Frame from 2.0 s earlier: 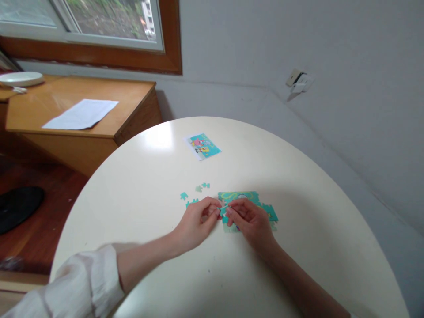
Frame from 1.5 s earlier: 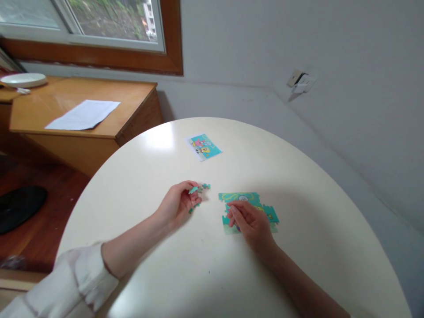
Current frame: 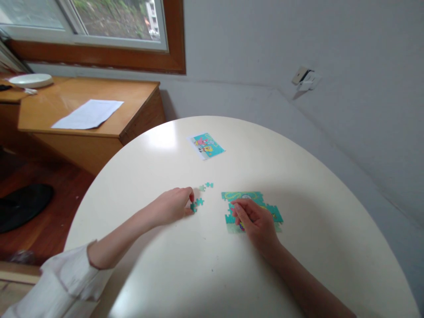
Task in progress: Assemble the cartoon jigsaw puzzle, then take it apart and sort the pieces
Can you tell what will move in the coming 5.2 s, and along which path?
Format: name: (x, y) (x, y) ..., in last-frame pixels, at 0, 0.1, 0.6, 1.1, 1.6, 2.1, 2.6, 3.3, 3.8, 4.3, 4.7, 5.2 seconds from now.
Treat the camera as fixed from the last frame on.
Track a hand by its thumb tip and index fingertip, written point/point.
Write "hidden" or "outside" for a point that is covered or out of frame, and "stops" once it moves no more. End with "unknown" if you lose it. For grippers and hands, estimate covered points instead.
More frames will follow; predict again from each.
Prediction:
teal jigsaw piece: (193, 208) (195, 209) (200, 205) (209, 211) (220, 218) (226, 207) (227, 213) stops
left hand: (190, 211)/(193, 207) (190, 211)/(192, 209) (202, 211)/(207, 207) (208, 206)/(210, 209) (220, 214)/(218, 224) (224, 209)/(221, 220) (222, 212)/(221, 221) (224, 226)/(225, 230) (225, 226)/(226, 230) (224, 220)/(226, 226) (194, 175)/(200, 178) (182, 166)/(196, 170)
right hand: (234, 206)/(231, 207) (235, 206)/(231, 207) (234, 206)/(230, 207) (234, 206)/(230, 208) (223, 220)/(217, 216) (229, 209)/(228, 210) (231, 207)/(228, 206) (229, 207)/(225, 207) (229, 207)/(224, 205) (237, 207)/(227, 211) stops

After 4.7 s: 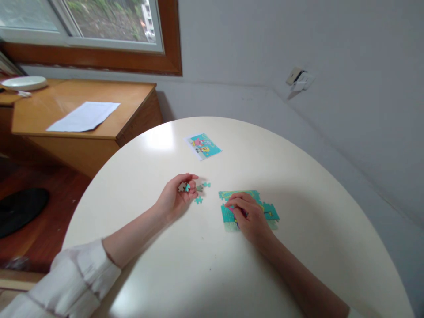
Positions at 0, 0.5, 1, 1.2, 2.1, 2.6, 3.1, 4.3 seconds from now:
teal jigsaw piece: (187, 187) (186, 186) hidden hidden hidden hidden (190, 188) (193, 195)
left hand: (192, 175)/(197, 179) (179, 167)/(193, 171) (185, 169)/(173, 181) (191, 181)/(186, 187) (197, 191)/(204, 186) (202, 193)/(207, 194) (190, 171)/(202, 177) (199, 185)/(212, 189)

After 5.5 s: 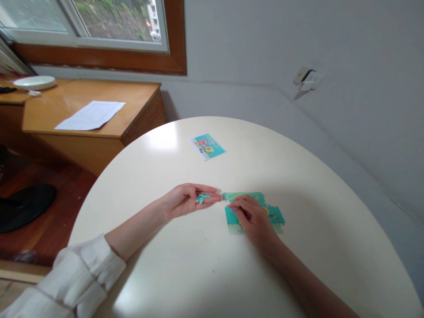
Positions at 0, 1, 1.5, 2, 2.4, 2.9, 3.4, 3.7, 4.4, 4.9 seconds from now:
teal jigsaw piece: (201, 199) (213, 216) (213, 213) (209, 213) hidden hidden hidden hidden hidden hidden
teal jigsaw piece with pale back: (206, 195) (220, 214) (233, 207) (239, 204) (241, 199) (241, 199) (243, 195) (243, 196) (234, 198) (235, 203)
left hand: (195, 203)/(217, 193) (208, 217)/(229, 207) (212, 207)/(225, 209) (216, 209)/(219, 213) (218, 211)/(219, 214) (232, 231)/(232, 230) (230, 228)/(233, 224) stops
right hand: (237, 207)/(229, 210) (221, 222)/(215, 222) (239, 210)/(234, 208) (238, 207)/(241, 203) (241, 203)/(241, 200) (239, 203)/(239, 197) (242, 200)/(242, 194) (244, 197)/(241, 198) (233, 198)/(232, 201) (233, 199)/(230, 203)

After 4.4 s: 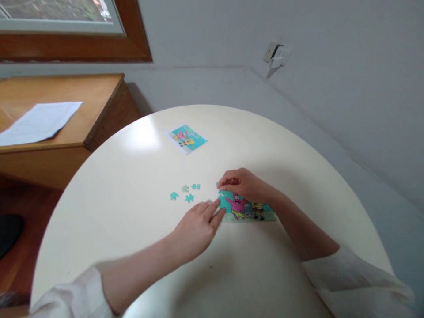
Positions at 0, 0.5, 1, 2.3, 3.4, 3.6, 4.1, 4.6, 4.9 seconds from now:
partly assembled cartoon jigsaw puzzle: (246, 205) (246, 205) (246, 205) (246, 205) (246, 205) (253, 201) (241, 194) (238, 193) (237, 193)
teal jigsaw piece: hidden hidden hidden (203, 207) (255, 168) (261, 178) (263, 183) (259, 179) (258, 180)
left hand: (219, 218)/(223, 210) (220, 218)/(223, 210) (220, 218)/(223, 210) (212, 202)/(215, 186) (225, 232)/(237, 211) (228, 247)/(244, 223) (225, 234)/(234, 216) stops
right hand: (220, 188)/(219, 192) (220, 189)/(218, 194) (219, 189)/(217, 193) (220, 179)/(224, 179) (255, 169)/(259, 169) (262, 177)/(258, 179) (266, 181)/(264, 181) (264, 180)/(256, 181) (264, 180)/(257, 182)

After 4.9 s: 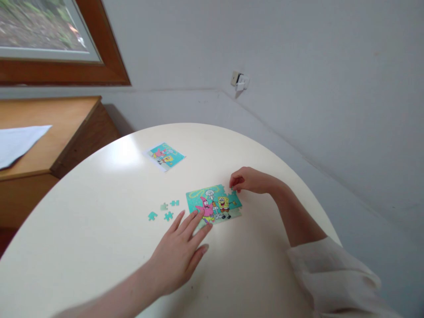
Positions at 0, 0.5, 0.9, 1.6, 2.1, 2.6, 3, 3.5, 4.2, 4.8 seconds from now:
left hand: (204, 247)/(212, 227) (203, 247)/(212, 227) (203, 246)/(212, 227) (203, 246)/(212, 227) (203, 247)/(212, 224) (172, 212)/(178, 211) (169, 207)/(171, 201) (174, 208)/(177, 204) (171, 209)/(174, 209) (168, 204)/(173, 204)
right hand: (237, 189)/(232, 191) (236, 189)/(231, 191) (234, 189)/(228, 188) (236, 175)/(238, 175) (247, 162)/(249, 165) (247, 163)/(250, 167) (247, 163)/(250, 166) (247, 163)/(250, 166) stops

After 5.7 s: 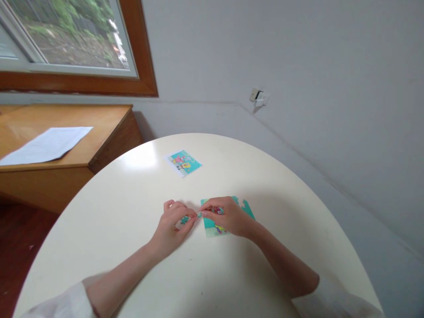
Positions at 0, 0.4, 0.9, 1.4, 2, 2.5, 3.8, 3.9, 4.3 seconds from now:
teal jigsaw piece: (200, 214) (209, 202) (238, 194) (239, 197) stops
left hand: (193, 217)/(195, 220) (194, 217)/(195, 220) (194, 219)/(198, 223) (193, 219)/(198, 222) (193, 219)/(198, 223) (194, 219)/(198, 224) (192, 221)/(197, 225) (193, 221)/(198, 225) (202, 235)/(213, 226)
right hand: (202, 213)/(199, 216) (208, 204)/(208, 208) (239, 192)/(237, 195) (240, 197)/(238, 199) (240, 197)/(237, 198) (241, 198)/(238, 199) (240, 203)/(238, 198) stops

